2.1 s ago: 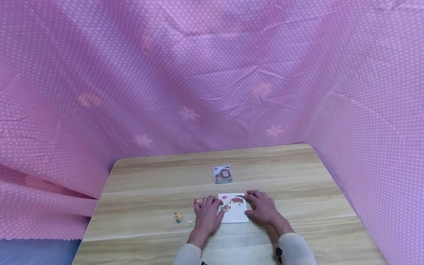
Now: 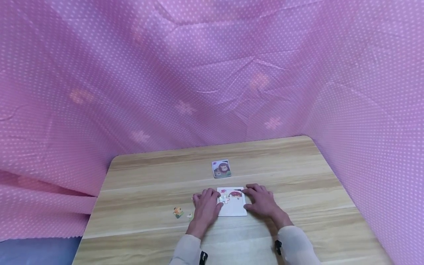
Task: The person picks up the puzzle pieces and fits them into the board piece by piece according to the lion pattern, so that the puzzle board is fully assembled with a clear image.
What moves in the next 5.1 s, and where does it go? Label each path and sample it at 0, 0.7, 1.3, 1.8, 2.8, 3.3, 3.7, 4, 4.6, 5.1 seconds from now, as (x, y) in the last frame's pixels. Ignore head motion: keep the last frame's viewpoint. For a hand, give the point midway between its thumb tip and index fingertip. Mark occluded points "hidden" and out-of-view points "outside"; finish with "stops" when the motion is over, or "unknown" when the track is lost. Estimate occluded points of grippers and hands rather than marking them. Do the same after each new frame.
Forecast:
left hand: (218, 199) (219, 200) (218, 199) (217, 202) (220, 204) (220, 204) (211, 201) (205, 201) (197, 201) (193, 200)

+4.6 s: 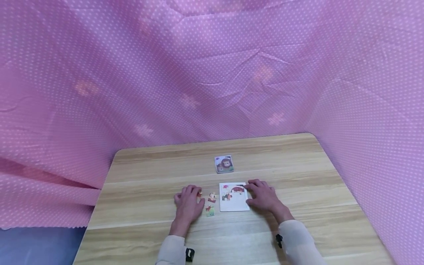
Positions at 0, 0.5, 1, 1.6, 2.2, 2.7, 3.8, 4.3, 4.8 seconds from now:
puzzle piece with red lion mane: (199, 194) (197, 192) (200, 195) (209, 193) (226, 200) (228, 201) (232, 202) stops
left hand: (200, 193) (196, 192) (198, 193) (207, 191) (220, 195) (225, 197) (229, 196) stops

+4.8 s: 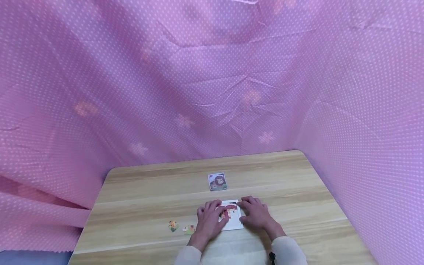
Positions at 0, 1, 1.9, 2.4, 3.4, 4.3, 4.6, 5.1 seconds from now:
puzzle piece with lion face: (207, 216) (207, 216) (207, 216) (205, 218) (215, 211) (222, 208) (226, 211) (230, 211)
left hand: (226, 211) (211, 208) (209, 217) (207, 217) (213, 206) (221, 205) (222, 205) (226, 206)

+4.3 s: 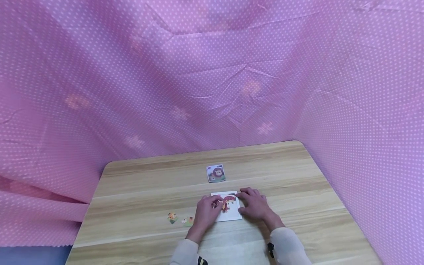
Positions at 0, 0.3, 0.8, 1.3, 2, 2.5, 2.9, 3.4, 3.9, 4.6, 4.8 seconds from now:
puzzle piece with lion face: (222, 204) (225, 206) (229, 207) (231, 205) (231, 205) (232, 208) stops
left hand: (220, 202) (222, 201) (226, 202) (227, 201) (228, 202) (229, 205) (222, 208) (208, 213) (192, 215) (168, 217) (167, 217)

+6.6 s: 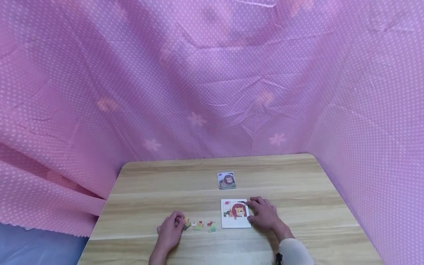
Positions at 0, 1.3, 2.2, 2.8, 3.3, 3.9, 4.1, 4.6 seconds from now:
puzzle piece with orange lion cub: (185, 223) (222, 220) (227, 216) (230, 219) stops
left hand: (182, 218) (219, 214) (225, 211) (227, 214) (228, 218) (228, 217) (226, 218) (217, 222)

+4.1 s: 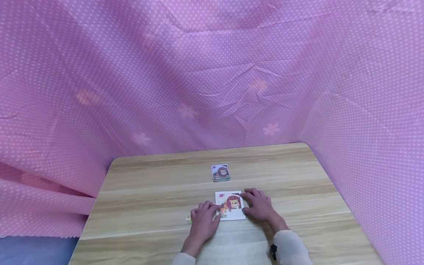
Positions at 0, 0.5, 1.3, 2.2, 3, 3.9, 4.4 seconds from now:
green puzzle piece with yellow body and white flower: hidden hidden (193, 220) (191, 218) (192, 217) (212, 214) (225, 211)
left hand: (218, 211) (209, 215) (195, 216) (189, 219) (190, 215) (210, 211) (222, 208)

